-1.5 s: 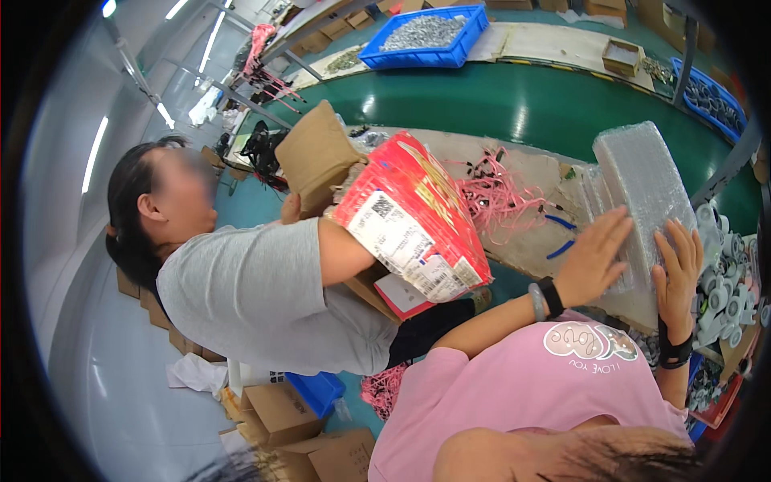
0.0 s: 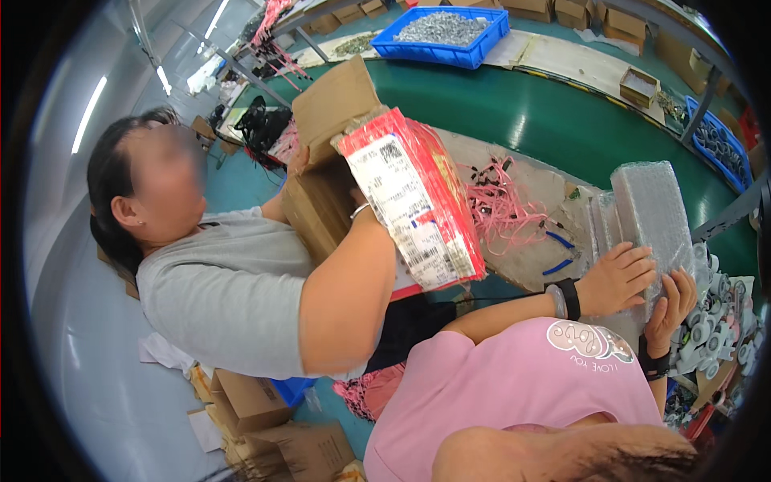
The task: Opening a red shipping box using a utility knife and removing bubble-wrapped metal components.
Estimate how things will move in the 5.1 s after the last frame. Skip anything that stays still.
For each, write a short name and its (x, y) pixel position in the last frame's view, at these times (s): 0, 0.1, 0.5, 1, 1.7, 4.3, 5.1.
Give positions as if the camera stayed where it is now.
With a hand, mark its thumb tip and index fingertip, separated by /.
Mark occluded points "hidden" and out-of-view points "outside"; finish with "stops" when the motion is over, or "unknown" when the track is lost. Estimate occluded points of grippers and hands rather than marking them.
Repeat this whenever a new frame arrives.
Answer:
red cardboard shipping box: (385, 199) (385, 199) (385, 199) (385, 199) (385, 199) (440, 227) (470, 230)
left hand: (637, 303)/(653, 274) (637, 302)/(652, 275) (637, 299)/(649, 277) (636, 298)/(650, 272) (636, 296)/(648, 275) (532, 299)/(541, 261) (470, 335)/(475, 327)
right hand: (665, 297)/(668, 279) (665, 297)/(668, 281) (667, 296)/(667, 282) (665, 294)/(666, 278) (661, 298)/(663, 281) (552, 73)/(507, 101) (509, 270)/(531, 279)

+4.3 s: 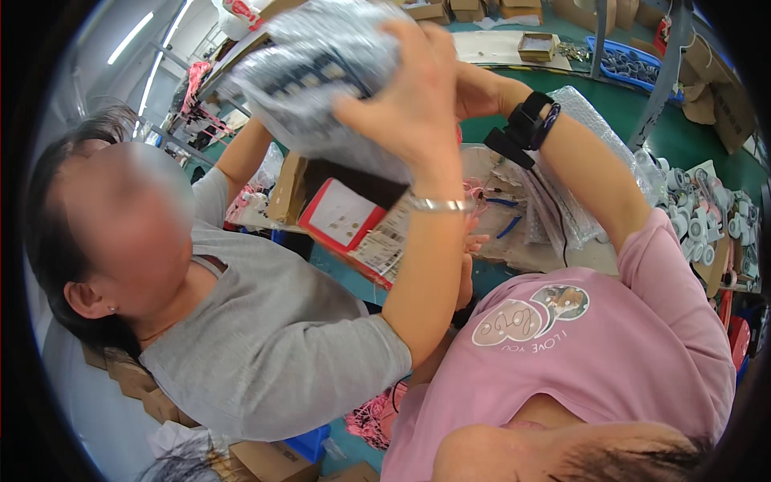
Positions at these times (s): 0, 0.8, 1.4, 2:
red cardboard shipping box: (367, 205) (399, 222) (424, 233) (444, 263)
left hand: (482, 248)/(476, 210) (446, 314)/(448, 306) (402, 291)/(370, 285) (384, 348)/(374, 338)
right hand: (423, 48)/(400, 89) (448, 228)/(474, 231) (476, 251)/(498, 251) (497, 288)/(530, 288)

